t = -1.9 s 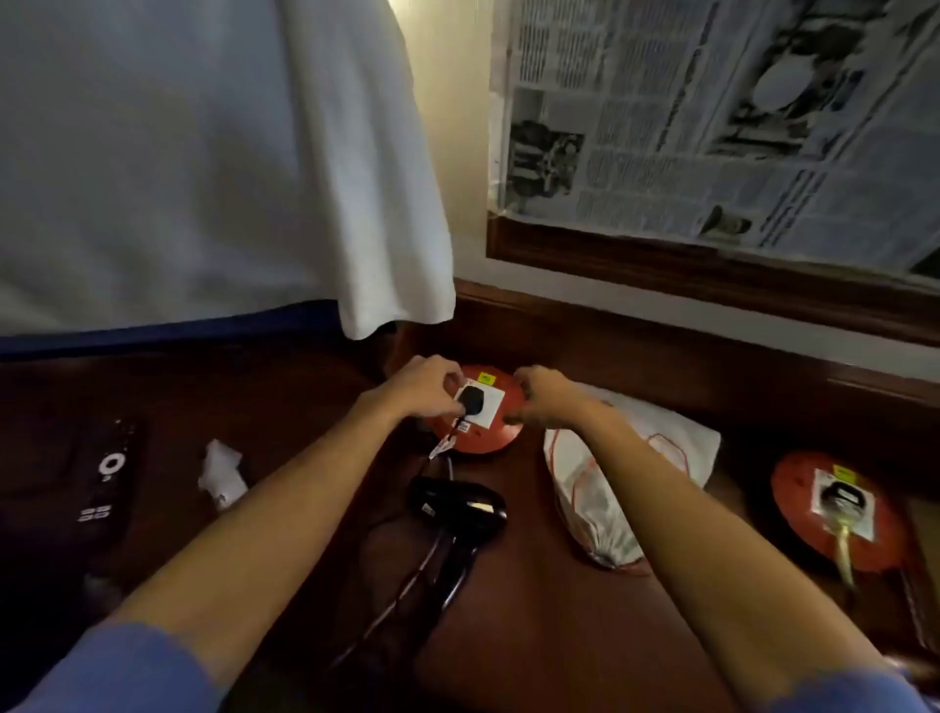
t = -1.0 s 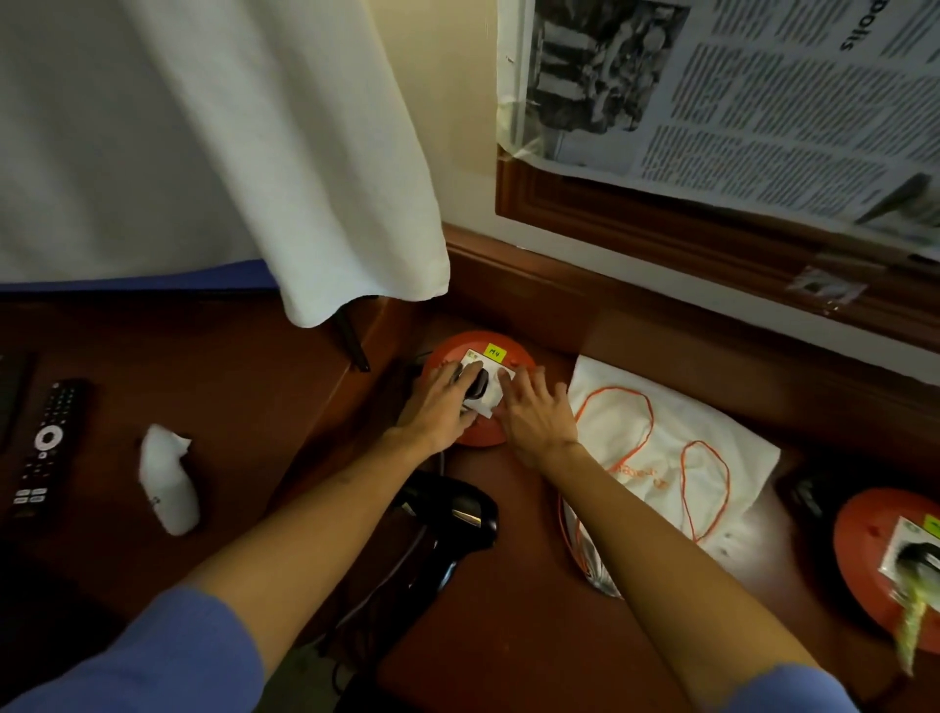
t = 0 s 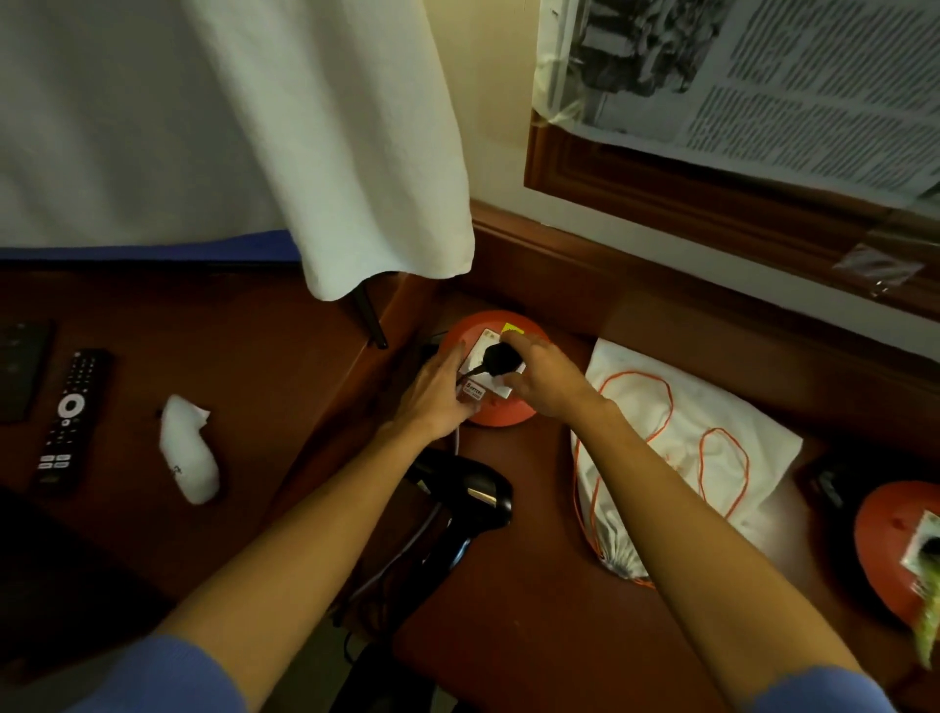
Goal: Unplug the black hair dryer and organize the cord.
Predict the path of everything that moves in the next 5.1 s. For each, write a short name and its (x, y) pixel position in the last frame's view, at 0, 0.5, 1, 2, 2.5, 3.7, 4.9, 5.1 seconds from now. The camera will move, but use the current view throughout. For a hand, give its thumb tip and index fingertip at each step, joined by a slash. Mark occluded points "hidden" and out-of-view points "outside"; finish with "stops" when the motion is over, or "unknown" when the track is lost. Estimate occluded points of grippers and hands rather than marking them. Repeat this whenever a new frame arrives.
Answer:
black hair dryer: (464, 500) (459, 496) (472, 496) (697, 654) (608, 695) outside outside outside
left hand: (481, 404)/(465, 340) (455, 507)/(444, 509) (458, 594)/(446, 540) outside outside outside outside outside
right hand: (498, 381)/(502, 350) (523, 468)/(545, 445) (531, 559)/(553, 533) outside outside outside outside outside

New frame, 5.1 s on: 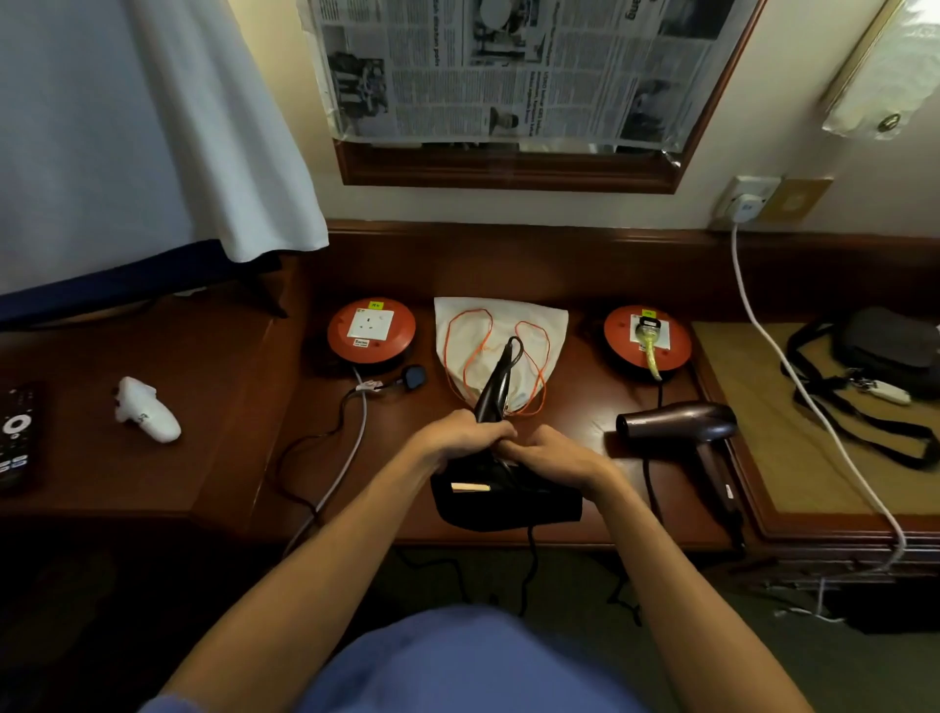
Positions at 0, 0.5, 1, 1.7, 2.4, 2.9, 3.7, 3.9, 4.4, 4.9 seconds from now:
black hair dryer: (488, 482) (495, 433) (519, 435) (457, 499) (455, 485) (448, 464) (425, 476) (415, 507) (400, 447) (418, 499)
left hand: (518, 428)/(496, 447) (513, 378)/(502, 408) (545, 380)/(539, 383) (523, 491)/(519, 477) (531, 472)/(499, 427) (512, 467)/(489, 436) (489, 485)/(485, 457) (479, 523)/(471, 482) (471, 444)/(456, 426) (490, 507)/(486, 481)
right hand: (490, 447)/(518, 477) (546, 421)/(536, 415) (631, 402)/(644, 434) (541, 478)/(548, 435) (546, 460)/(554, 423) (528, 431)/(538, 455) (488, 478)/(505, 493) (493, 450)/(518, 454) (502, 486)/(483, 500) (502, 462)/(537, 459)

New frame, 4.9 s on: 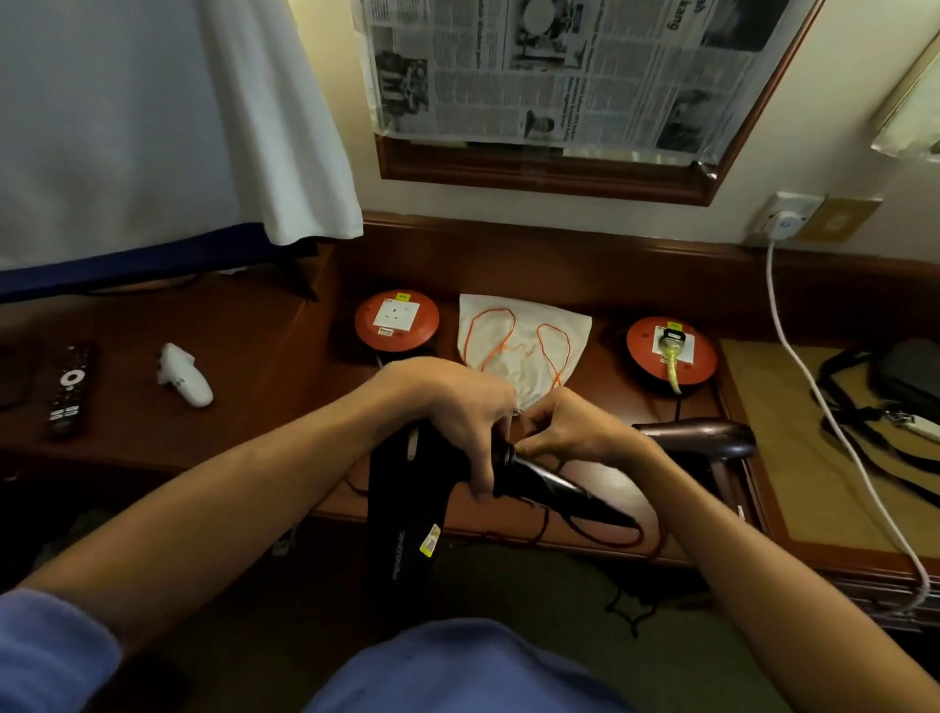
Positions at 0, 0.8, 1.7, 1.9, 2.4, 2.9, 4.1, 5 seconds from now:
black hair dryer: (420, 478) (422, 457) (407, 490) (407, 471) (417, 451) (406, 445) (395, 511) (387, 463)
left hand: (487, 492)/(487, 468) (494, 446)/(478, 427) (473, 489)/(478, 458) (482, 466)/(489, 439) (485, 445)/(500, 413) (469, 429)/(473, 402) (464, 515)/(479, 485) (454, 445)/(475, 418)
right hand: (505, 452)/(539, 454) (497, 444)/(503, 463) (517, 410)/(537, 433) (514, 434)/(492, 449) (526, 440)/(500, 402) (485, 457)/(477, 414) (491, 453)/(495, 470) (492, 449)/(476, 421)

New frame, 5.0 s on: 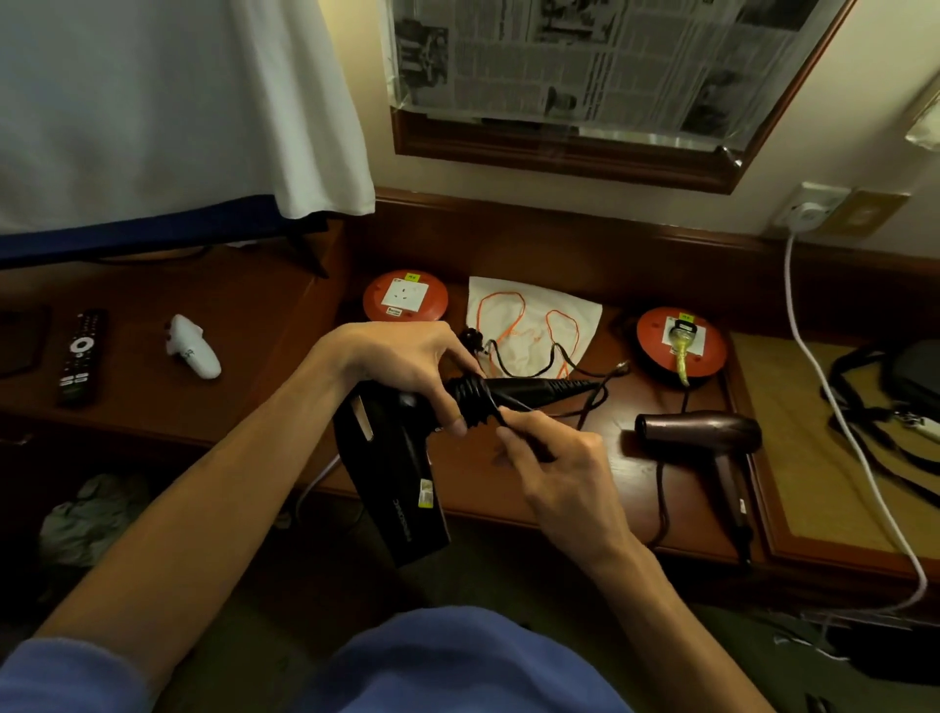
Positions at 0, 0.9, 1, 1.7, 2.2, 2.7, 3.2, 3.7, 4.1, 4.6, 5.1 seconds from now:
black hair dryer: (397, 441) (381, 511) (387, 507) (392, 444) (379, 452) (374, 466) (381, 483) (376, 451) (385, 440) (431, 466) (450, 523)
left hand: (464, 425)/(486, 400) (444, 515)/(457, 497) (448, 508)/(470, 480) (455, 433)/(482, 400) (442, 443)/(467, 414) (443, 453)/(494, 429) (448, 471)/(487, 446) (453, 443)/(479, 410) (446, 426)/(483, 384) (504, 383)/(494, 405) (519, 426)/(523, 455)
right hand: (503, 431)/(488, 402) (479, 457)/(501, 473) (485, 466)/(492, 470) (487, 431)/(479, 396) (486, 456)/(477, 426) (490, 469)/(492, 482) (493, 419)/(494, 446) (496, 429)/(501, 436) (488, 429)/(480, 451) (498, 419)/(522, 452) (538, 485)/(570, 501)

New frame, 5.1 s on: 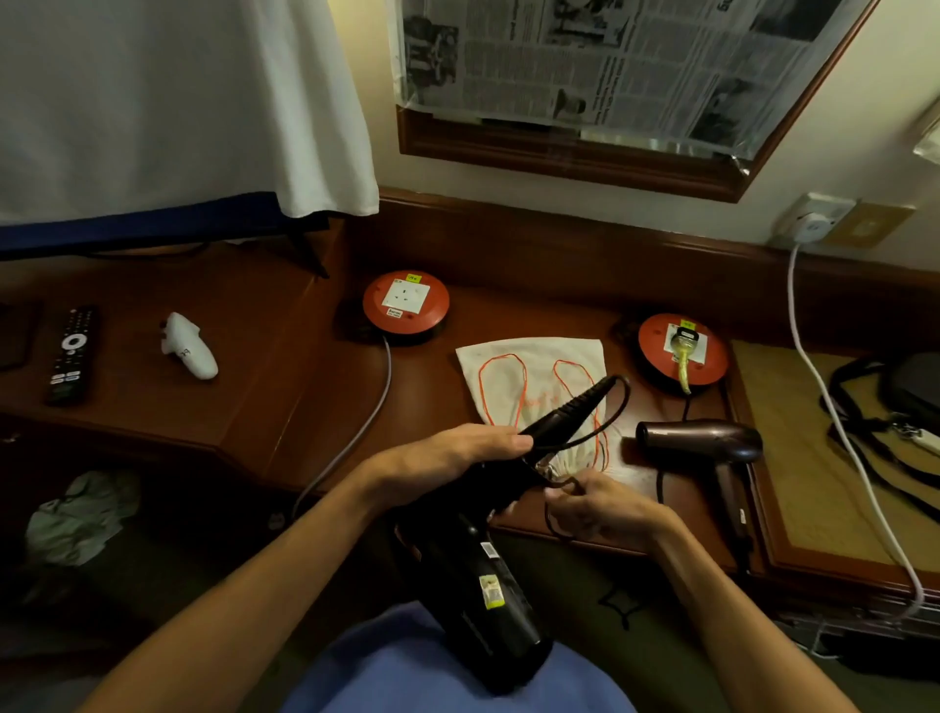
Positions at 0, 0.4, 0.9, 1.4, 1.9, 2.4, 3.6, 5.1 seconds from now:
black hair dryer: (455, 537) (442, 525) (439, 512) (433, 472) (428, 477) (411, 520) (406, 536) (410, 537)
left hand: (527, 438)/(530, 467) (546, 452)/(536, 463) (537, 438)/(538, 418) (483, 367)/(493, 399) (495, 384)/(492, 391) (514, 489)/(507, 464) (477, 426)/(469, 454) (482, 427)/(496, 453)
right hand: (542, 496)/(574, 512) (521, 436)/(537, 447) (514, 390)/(556, 384) (539, 407)/(509, 398) (507, 408)/(536, 440) (505, 435)/(546, 439) (507, 493)/(478, 476) (487, 450)/(494, 453)

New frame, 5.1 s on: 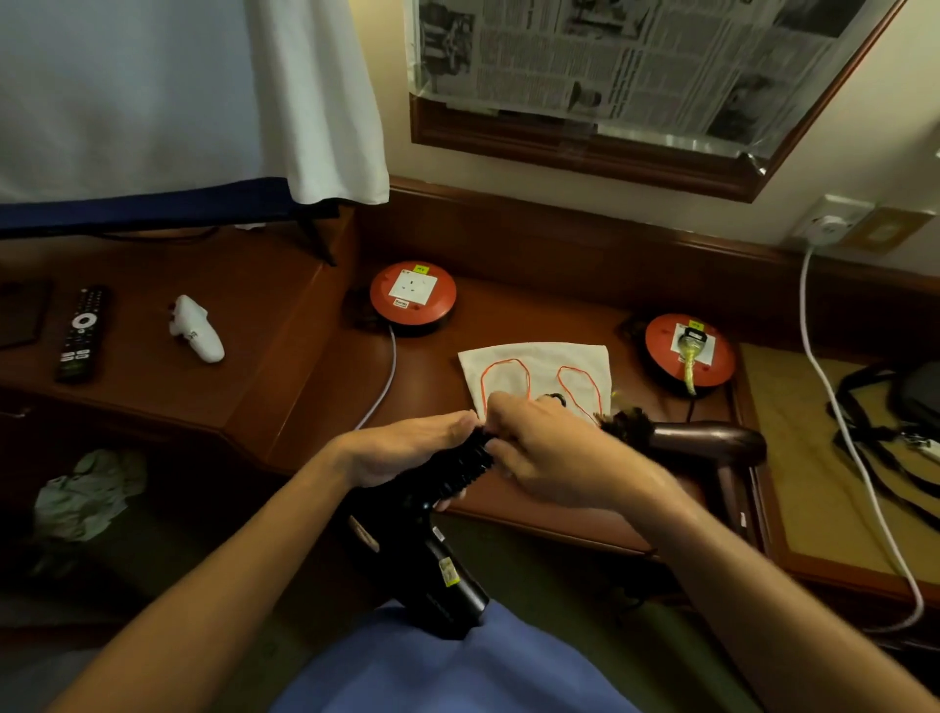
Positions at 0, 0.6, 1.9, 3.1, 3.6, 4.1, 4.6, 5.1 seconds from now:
black hair dryer: (408, 525) (416, 527) (430, 526) (422, 528) (423, 533) (446, 551) (449, 553) (480, 554)
left hand: (484, 419)/(497, 445) (503, 439)/(493, 448) (526, 470)/(546, 440) (517, 463)/(519, 451) (495, 424)/(477, 445) (526, 453)/(530, 438) (521, 455)/(526, 432) (535, 440)/(533, 431)
right hand: (488, 441)/(495, 445) (495, 479)/(512, 506) (522, 390)/(527, 388) (510, 443)/(508, 413) (518, 456)/(542, 436) (577, 385)/(564, 397) (592, 392)/(575, 384) (563, 409)/(564, 419)

